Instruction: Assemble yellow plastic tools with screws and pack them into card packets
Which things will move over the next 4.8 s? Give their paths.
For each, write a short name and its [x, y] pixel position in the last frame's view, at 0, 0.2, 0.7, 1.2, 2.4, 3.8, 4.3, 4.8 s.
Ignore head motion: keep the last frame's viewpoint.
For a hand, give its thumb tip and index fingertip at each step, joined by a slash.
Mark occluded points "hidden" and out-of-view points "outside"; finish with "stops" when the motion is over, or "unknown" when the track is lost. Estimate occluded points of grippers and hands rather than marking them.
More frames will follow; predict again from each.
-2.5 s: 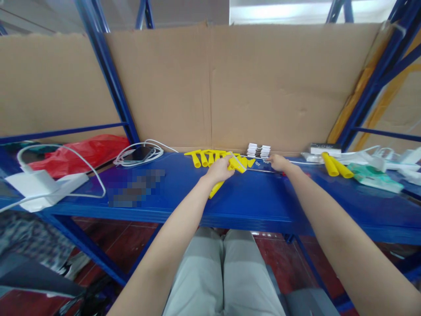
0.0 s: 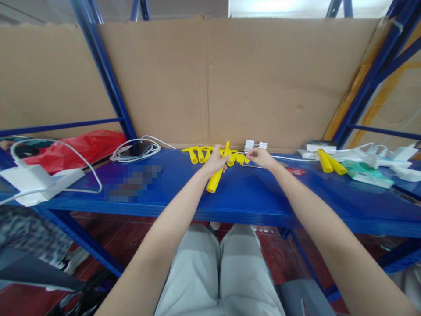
yellow T-shaped plastic scraper: [219, 172] [218, 173] [224, 179] [224, 180] [224, 180] [223, 179] [224, 176] [222, 175]
red-handled screwdriver: [289, 170] [289, 170] [289, 170] [289, 170] [289, 170] [278, 170] [278, 169] [275, 164]
small metal screw: [245, 154] [245, 155] [237, 154] [234, 158] hidden hidden hidden hidden
left hand: [228, 157]/[225, 149] [227, 158]/[227, 151] [236, 169]/[242, 170] [237, 169]/[244, 171] [237, 171]/[244, 167] [235, 168]/[241, 166] [233, 165]/[239, 164] [230, 162]/[236, 161]
right hand: [248, 157]/[247, 158] [248, 157]/[247, 158] [236, 154]/[239, 155] [232, 160]/[236, 162] [232, 160]/[232, 157] [279, 174]/[284, 171] [277, 172]/[279, 173] [278, 165]/[276, 164]

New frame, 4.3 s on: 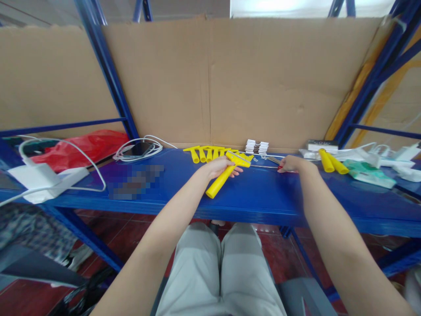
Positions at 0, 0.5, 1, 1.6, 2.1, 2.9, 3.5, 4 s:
red-handled screwdriver: [279, 169] [276, 163] [280, 148] [266, 147] stops
right hand: [278, 171]/[280, 172] [279, 164]/[277, 163] [280, 149]/[280, 148] [267, 148]/[267, 146] stops

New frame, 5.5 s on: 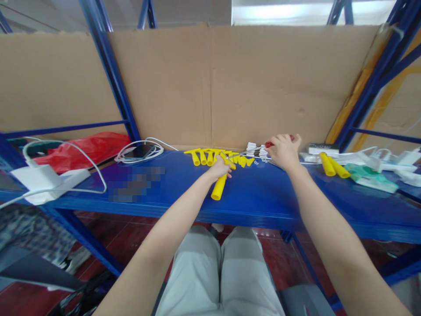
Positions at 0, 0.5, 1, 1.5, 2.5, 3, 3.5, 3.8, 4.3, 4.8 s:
red-handled screwdriver: [264, 146] [273, 187] [273, 187] [273, 179] [264, 157] stops
right hand: [266, 147]/[265, 145] [253, 162]/[252, 164] [252, 159]/[252, 163] [274, 183]/[276, 181] [265, 159]/[267, 158] stops

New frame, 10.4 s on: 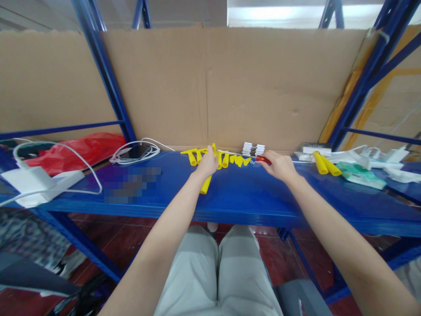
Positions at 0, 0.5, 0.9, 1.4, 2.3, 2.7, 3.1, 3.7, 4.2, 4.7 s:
red-handled screwdriver: [254, 158] [254, 158] [255, 159] [254, 160] [254, 160] [255, 160] [256, 161] [256, 161] [259, 166] [262, 172]
right hand: [258, 160]/[259, 159] [260, 161]/[260, 159] [258, 162]/[260, 160] [257, 163]/[258, 162] [257, 164]/[257, 163] [257, 163]/[258, 161] [260, 163]/[260, 163] [260, 163]/[260, 163] [263, 168]/[263, 168] [268, 173]/[265, 173]

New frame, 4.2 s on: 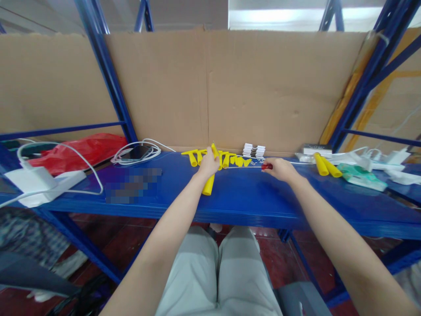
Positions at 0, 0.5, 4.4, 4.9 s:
yellow T-shaped plastic scraper: [211, 174] [213, 175] [224, 172] [224, 173]
red-handled screwdriver: [260, 167] [263, 173] hidden [273, 169]
left hand: [217, 158]/[215, 152] [221, 159]/[215, 153] [222, 163]/[220, 160] [222, 163]/[219, 160]

